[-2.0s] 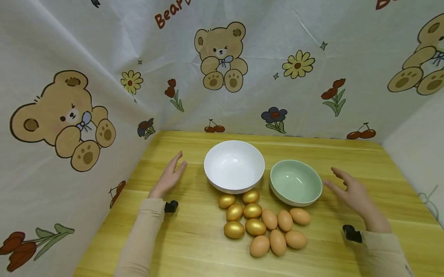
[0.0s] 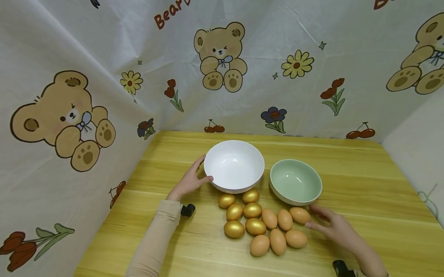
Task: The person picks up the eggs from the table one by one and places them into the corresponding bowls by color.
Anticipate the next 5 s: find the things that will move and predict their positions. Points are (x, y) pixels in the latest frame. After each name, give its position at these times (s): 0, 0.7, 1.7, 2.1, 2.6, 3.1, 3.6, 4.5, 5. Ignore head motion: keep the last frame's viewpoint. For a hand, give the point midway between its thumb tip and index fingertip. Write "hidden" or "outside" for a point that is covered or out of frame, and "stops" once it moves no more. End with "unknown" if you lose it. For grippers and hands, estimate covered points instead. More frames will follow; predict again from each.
brown egg: (300, 215) (300, 215) (301, 216) (302, 216) (306, 218) (305, 204) (294, 184) (267, 149) (250, 141)
right hand: (312, 216) (308, 218) (307, 217) (308, 217) (312, 220) (313, 206) (303, 185) (274, 149) (257, 142)

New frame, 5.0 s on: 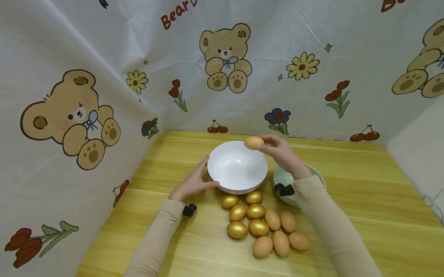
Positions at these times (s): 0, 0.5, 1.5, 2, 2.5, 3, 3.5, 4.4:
brown egg: (254, 142) (242, 143) (236, 150) (233, 154) (233, 160) (234, 163) (236, 166) (242, 170)
right hand: (261, 143) (248, 143) (241, 148) (237, 153) (237, 159) (238, 162) (239, 159) (243, 149)

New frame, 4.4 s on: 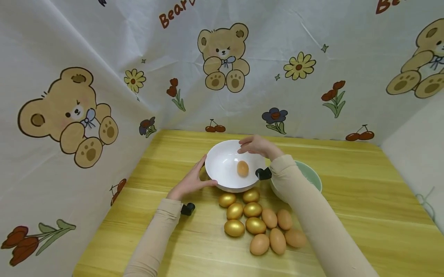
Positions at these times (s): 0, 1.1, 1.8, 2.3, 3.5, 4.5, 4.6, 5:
brown egg: (296, 238) (296, 238) (296, 238) (296, 238) (297, 238) (300, 227) (298, 222) (283, 201)
right hand: (241, 148) (263, 184) (291, 219) (298, 227) (302, 238) (305, 226) (303, 221) (289, 200)

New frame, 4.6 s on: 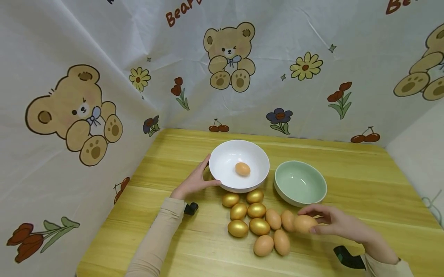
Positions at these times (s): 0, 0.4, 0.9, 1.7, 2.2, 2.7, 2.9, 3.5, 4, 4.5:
brown egg: (305, 224) (290, 203) (271, 179) (253, 156) (243, 160) (236, 169) (235, 171) (235, 178) (237, 182) (237, 182)
right hand: (309, 223) (295, 202) (275, 178) (256, 155) (245, 159) (239, 168) (237, 170) (237, 177) (238, 181) (238, 181)

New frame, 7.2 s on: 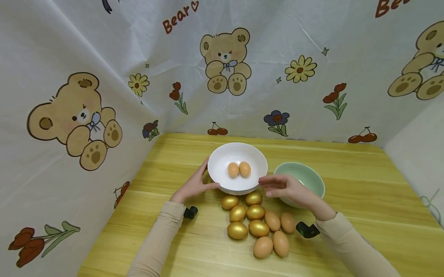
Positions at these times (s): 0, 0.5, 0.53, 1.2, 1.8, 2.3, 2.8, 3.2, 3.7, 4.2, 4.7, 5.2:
brown egg: (287, 222) (287, 222) (287, 222) (287, 222) (287, 222) (288, 221) (288, 220) (289, 220) (289, 219) (285, 207) (277, 193) (263, 181)
right hand: (267, 188) (278, 205) (279, 206) (287, 216) (289, 220) (290, 221) (289, 220) (291, 219) (292, 217) (287, 207) (279, 194) (264, 181)

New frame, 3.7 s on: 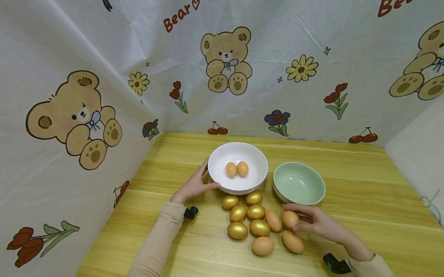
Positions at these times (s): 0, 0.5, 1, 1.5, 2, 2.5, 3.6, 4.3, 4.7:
brown egg: (290, 219) (285, 208) (277, 194) (264, 181) (254, 174) (244, 171) (238, 178) (239, 183) (239, 183)
right hand: (293, 218) (287, 207) (279, 194) (265, 181) (254, 174) (245, 170) (238, 180) (240, 185) (240, 183)

